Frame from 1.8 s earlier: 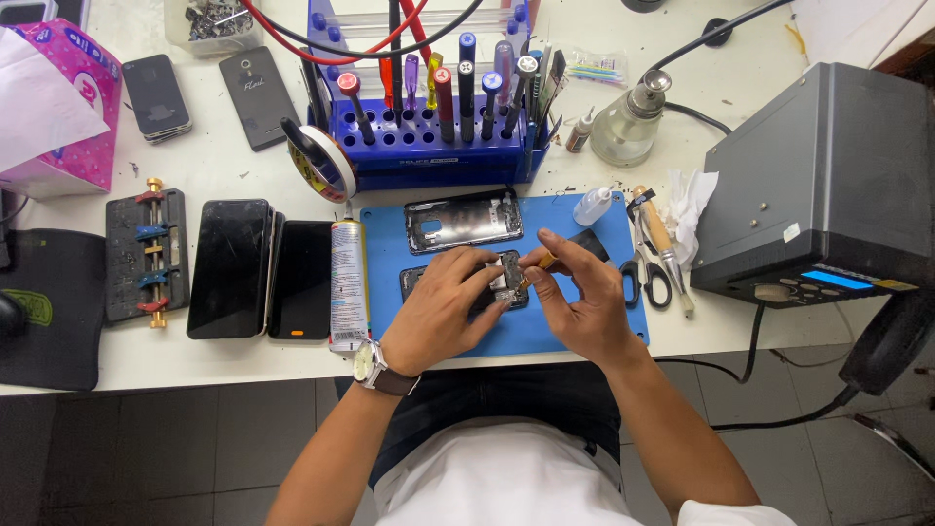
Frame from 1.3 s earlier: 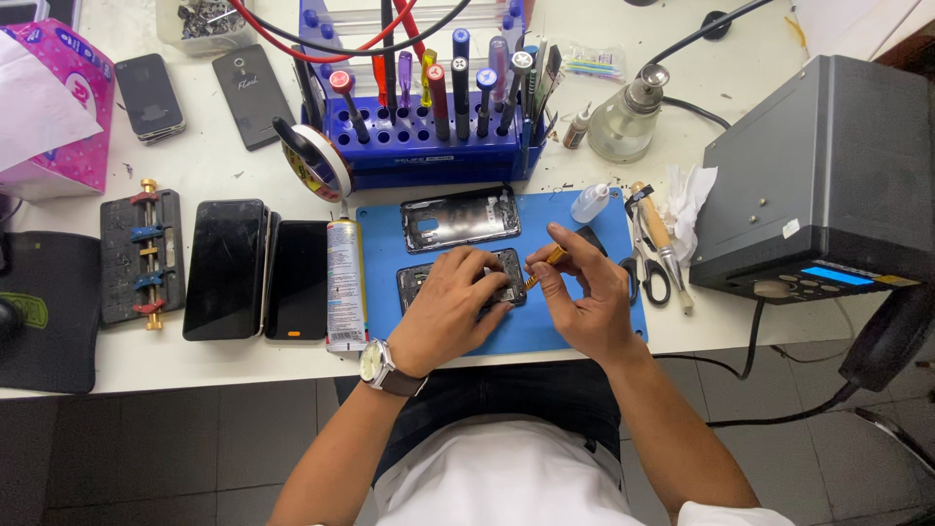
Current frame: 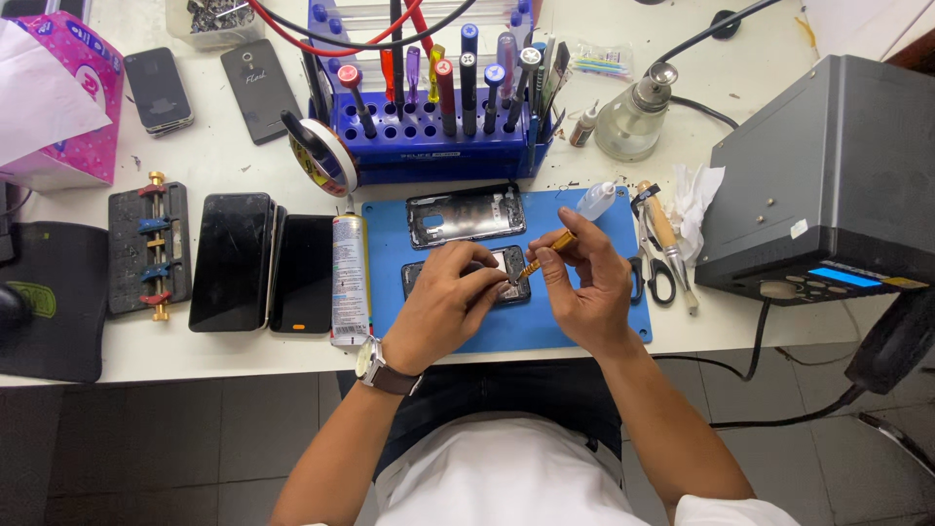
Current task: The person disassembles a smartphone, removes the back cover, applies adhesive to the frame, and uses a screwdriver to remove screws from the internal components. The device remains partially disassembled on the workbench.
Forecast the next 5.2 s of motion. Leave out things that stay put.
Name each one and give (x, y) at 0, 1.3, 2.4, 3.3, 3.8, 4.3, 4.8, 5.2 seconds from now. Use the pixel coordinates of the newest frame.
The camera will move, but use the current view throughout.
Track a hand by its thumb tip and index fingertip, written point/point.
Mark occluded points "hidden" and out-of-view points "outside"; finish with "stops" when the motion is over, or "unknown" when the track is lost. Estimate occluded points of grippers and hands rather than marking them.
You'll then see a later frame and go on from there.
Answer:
gold precision screwdriver: (549, 253) (537, 251) (563, 245) (576, 242) (576, 245) (556, 252) (491, 274) (479, 281)
opened black smartphone with exposed internals: (466, 279) (469, 282) (473, 286) (477, 284) (477, 285) (499, 293) (483, 294) (488, 293)
left hand: (501, 285)/(500, 284) (474, 315)/(467, 255) (474, 322)/(477, 256) (475, 322)/(477, 255) (470, 321)/(476, 253) (490, 326)/(495, 257) (447, 330)/(452, 273) (446, 329)/(448, 279)
right hand: (546, 252)/(563, 211) (536, 245)/(551, 206) (560, 241)/(582, 203) (580, 232)/(604, 198) (578, 236)/(597, 203) (554, 246)/(571, 212) (485, 273)/(493, 235) (475, 282)/(476, 245)

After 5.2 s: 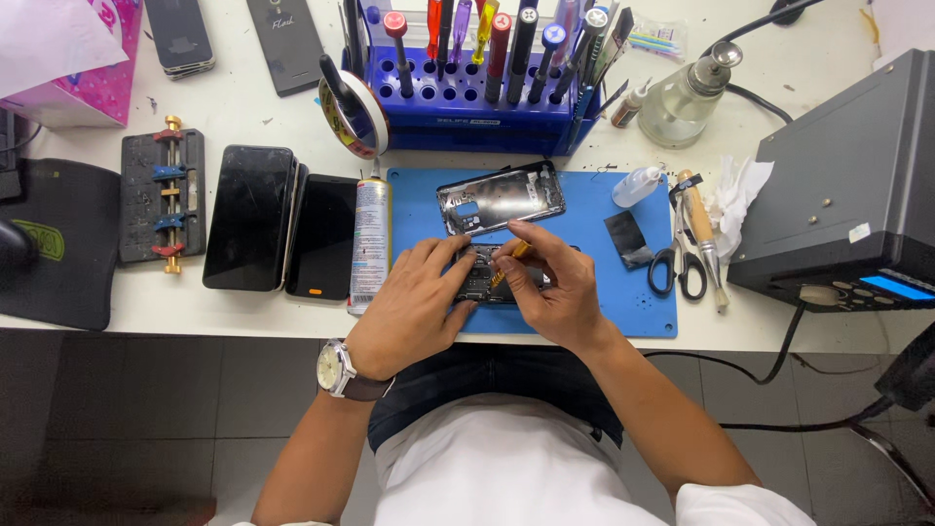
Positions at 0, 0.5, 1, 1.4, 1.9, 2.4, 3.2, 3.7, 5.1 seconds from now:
gold precision screwdriver: (510, 260) (476, 273) hidden hidden hidden hidden (476, 265) (480, 264) (511, 270)
opened black smartphone with exposed internals: (514, 273) (519, 273) (520, 273) (517, 271) (517, 272) (516, 272) (516, 273) (515, 274) (545, 276)
left hand: (468, 307)/(474, 255) (465, 308)/(475, 261) (472, 312)/(473, 264) (473, 312)/(470, 269) (471, 313)/(466, 273) (469, 314)/(468, 271) (464, 310)/(472, 254) (466, 308)/(472, 252) (497, 309)/(496, 239)
right hand: (505, 261)/(510, 222) (468, 287)/(454, 263) (482, 291)/(460, 271) (481, 292)/(461, 276) (480, 286)/(455, 269) (478, 291)/(455, 266) (486, 283)/(464, 259) (483, 279)/(466, 247) (519, 287)/(500, 260)

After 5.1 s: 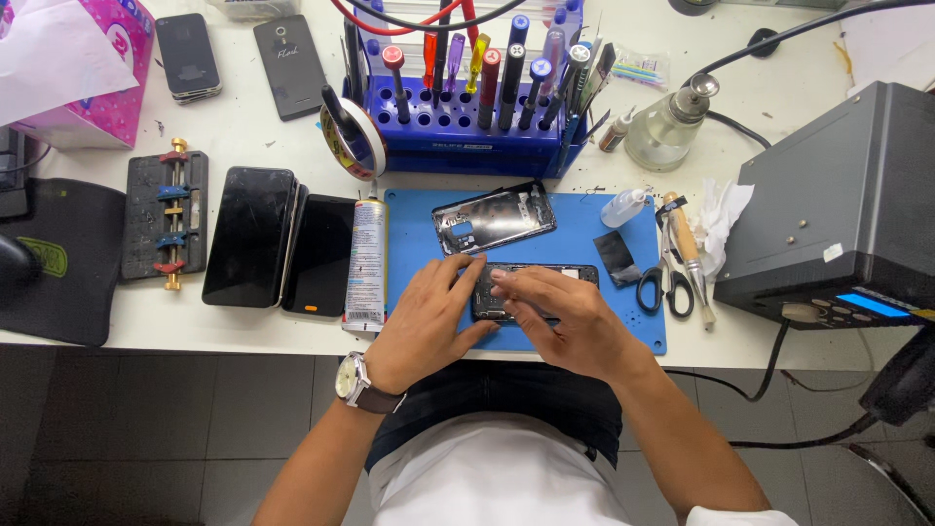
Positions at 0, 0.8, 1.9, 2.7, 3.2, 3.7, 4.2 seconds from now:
gold precision screwdriver: (500, 286) hidden (497, 285) (500, 283) (513, 284) (523, 282) (544, 266)
left hand: (488, 325)/(486, 256) (515, 311)/(505, 299) (491, 326)/(488, 261) (485, 329)/(485, 265) (484, 324)/(485, 263) (488, 324)/(491, 281) (501, 305)/(497, 302)
right hand: (508, 303)/(489, 276) (505, 296)/(494, 267) (499, 302)/(488, 269) (502, 300)/(491, 260) (508, 296)/(500, 256) (518, 289)/(511, 252) (546, 266)/(557, 223)

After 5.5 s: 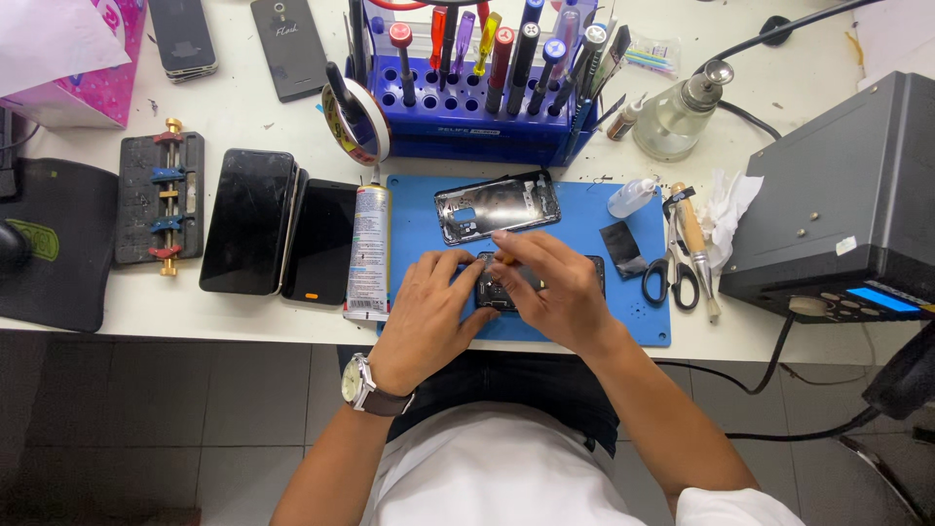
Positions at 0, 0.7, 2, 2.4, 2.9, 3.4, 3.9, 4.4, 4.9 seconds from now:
left hand: (490, 314)/(484, 266) (488, 315)/(484, 268) (489, 318)/(484, 267) (490, 316)/(489, 261) (496, 319)/(492, 261) (496, 321)/(491, 251) (494, 321)/(490, 260) (497, 321)/(491, 260) (499, 320)/(496, 245)
right hand: (495, 267)/(495, 234) (492, 267)/(470, 236) (492, 270)/(472, 237) (489, 275)/(472, 239) (496, 266)/(480, 233) (492, 268)/(480, 225) (489, 268)/(474, 231) (494, 268)/(486, 221) (506, 261)/(501, 218)

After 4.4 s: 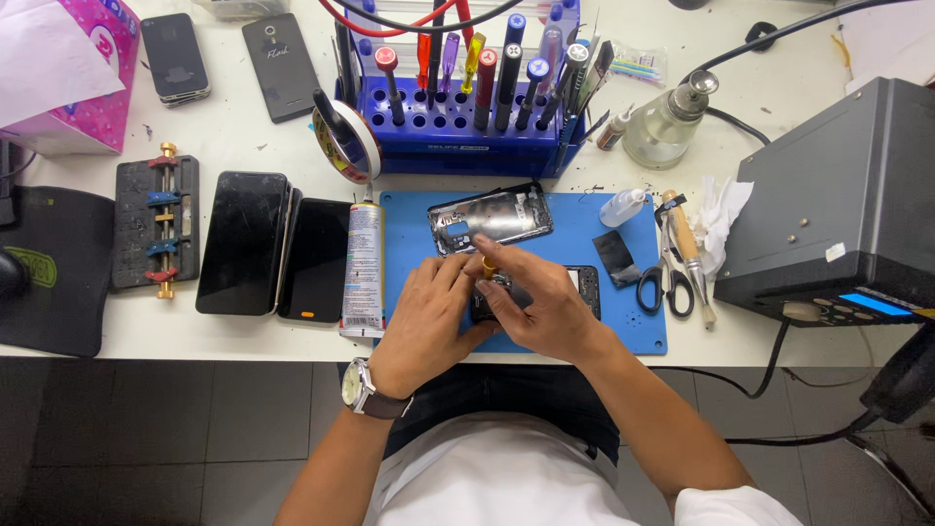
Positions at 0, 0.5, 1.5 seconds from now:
gold precision screwdriver: (486, 269) (501, 262) (529, 248)
left hand: (491, 333)/(483, 273) (493, 332)/(487, 258) (499, 274)/(504, 274)
right hand: (485, 282)/(475, 238) (497, 275)/(489, 234) (529, 251)/(546, 200)

